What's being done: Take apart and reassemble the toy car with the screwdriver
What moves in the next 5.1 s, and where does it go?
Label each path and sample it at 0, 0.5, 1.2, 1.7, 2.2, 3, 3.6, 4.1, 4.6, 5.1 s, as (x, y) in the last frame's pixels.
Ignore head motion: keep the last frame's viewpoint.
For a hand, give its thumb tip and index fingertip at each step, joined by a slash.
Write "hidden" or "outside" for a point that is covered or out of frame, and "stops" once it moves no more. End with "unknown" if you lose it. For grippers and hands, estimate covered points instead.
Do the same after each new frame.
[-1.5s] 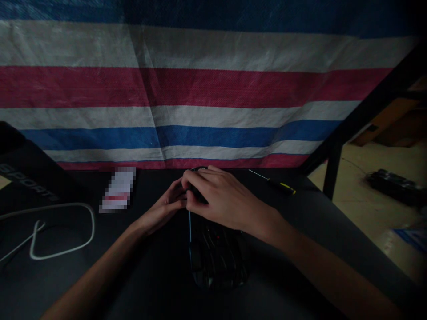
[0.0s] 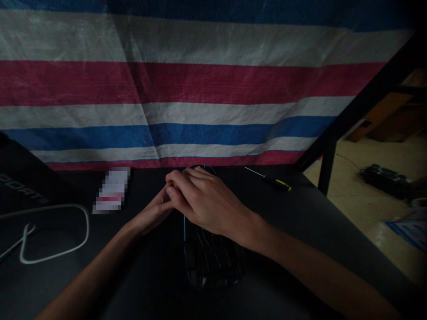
blue toy car body shell: (185, 231) (186, 231) (186, 231) (186, 231) (185, 233) (186, 231) (184, 238) (183, 246) (183, 230) (184, 229)
black toy car chassis: (209, 240) (211, 234) (210, 240) (210, 235) (209, 241) (211, 241) (207, 247) (203, 252) (203, 242) (206, 240)
left hand: (182, 198)/(186, 185) (183, 202)/(184, 184) (182, 199)/(184, 187) (180, 205)/(182, 193) (180, 200)/(183, 191) (181, 206)/(183, 179) unknown
right hand: (168, 190)/(167, 190) (184, 202)/(172, 204) (167, 191)/(166, 188) (174, 210)/(158, 203) (165, 199)/(168, 197) (184, 202)/(173, 213) (167, 202)/(169, 200) (171, 215)/(167, 205) (172, 192)/(172, 193) (185, 201)/(180, 204)

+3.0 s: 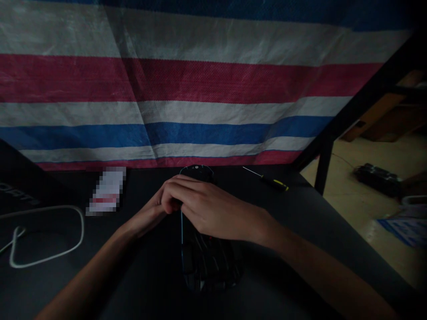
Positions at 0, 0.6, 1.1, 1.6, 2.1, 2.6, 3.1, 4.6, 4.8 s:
blue toy car body shell: (183, 233) (181, 241) (180, 249) (180, 232) stops
black toy car chassis: (208, 244) (204, 250) (200, 255) (200, 245) (204, 243) (207, 244) (206, 240) (208, 234) (207, 234)
right hand: (180, 206)/(169, 218) (163, 205)/(165, 203) (168, 218)/(163, 208) (168, 195)/(168, 195) (181, 204)/(177, 207) (184, 200)/(171, 199) (189, 194)/(180, 207) (187, 194)/(180, 186) (180, 187)/(175, 182)

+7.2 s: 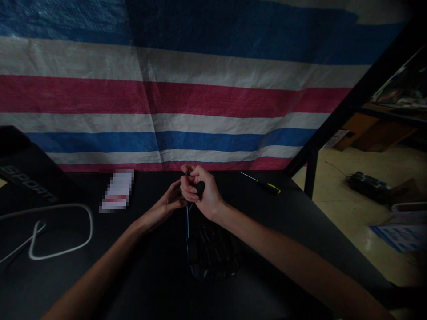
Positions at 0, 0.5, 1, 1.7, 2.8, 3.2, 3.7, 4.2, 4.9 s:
black toy car chassis: (209, 229) (208, 225) (208, 223) (209, 223) (208, 224) (208, 224) (212, 224) (213, 224) (217, 236)
black-handled screwdriver: (199, 190) (202, 182) (248, 204) hidden hidden hidden hidden hidden hidden
left hand: (187, 203)/(187, 180) (187, 202)/(188, 181) (186, 201)/(186, 181) (186, 198)/(187, 180) (180, 190)/(177, 178) (185, 194)/(186, 183) (189, 199)/(189, 181) (190, 197)/(188, 178) (190, 200)/(188, 182)
right hand: (189, 173)/(185, 172) (206, 140)/(190, 158) (236, 186)/(234, 180) (232, 191)/(226, 188) (231, 191)/(225, 191) (221, 184)/(220, 186) (176, 190)/(184, 168) (180, 185)/(184, 171) (188, 212)/(189, 183)

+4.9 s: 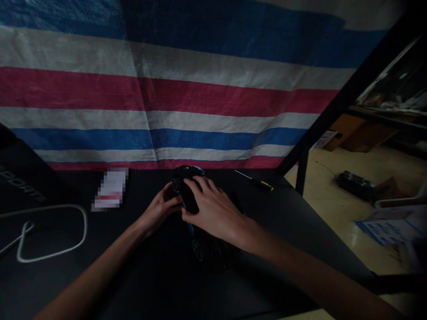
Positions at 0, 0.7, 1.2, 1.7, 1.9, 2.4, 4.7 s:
blue toy car body shell: (191, 228) (200, 216) (200, 221) stops
black toy car chassis: (212, 233) (235, 207) (240, 220) (238, 220) (238, 220) (239, 216) (271, 199)
left hand: (186, 197)/(184, 180) (181, 192)/(180, 176) stops
right hand: (184, 210)/(185, 181) (238, 185)/(231, 181) (244, 194)/(238, 193) (242, 193)/(237, 193) (242, 193)/(236, 193) (243, 194)/(237, 192) (268, 181)/(252, 182)

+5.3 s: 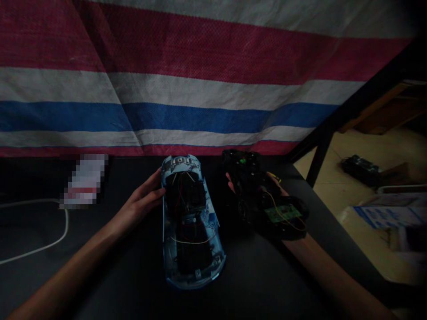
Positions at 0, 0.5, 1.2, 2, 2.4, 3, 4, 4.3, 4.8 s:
blue toy car body shell: (189, 220) (187, 220) (187, 220) (169, 230) (168, 223) (164, 222) stops
black toy car chassis: (263, 194) (256, 195) (256, 200) (189, 234) (189, 231) (190, 222) stops
right hand: (266, 171)/(238, 171) (269, 169)/(233, 171) (273, 171)/(229, 179) (166, 209)/(177, 169) (167, 201)/(182, 175) (220, 195)/(218, 193) (215, 201)/(216, 202) (210, 203)/(210, 204) (207, 202)/(212, 203)

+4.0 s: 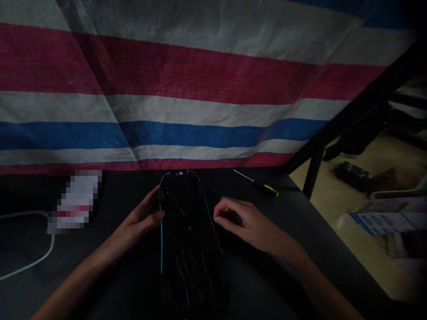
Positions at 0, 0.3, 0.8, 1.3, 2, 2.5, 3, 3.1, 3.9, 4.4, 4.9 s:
black-handled screwdriver: hidden hidden hidden hidden (233, 204) (236, 212) (227, 203) (224, 199) (221, 202) (220, 198) (222, 204)
right hand: (215, 221)/(216, 222) (210, 224)/(210, 224) (207, 222)/(212, 223) (205, 218)/(213, 221) (233, 201)/(236, 190) (233, 209)/(239, 199) (219, 202)/(219, 201) (211, 200)/(214, 200) (209, 202)/(197, 196) (212, 197)/(207, 195) (212, 204)/(203, 199)

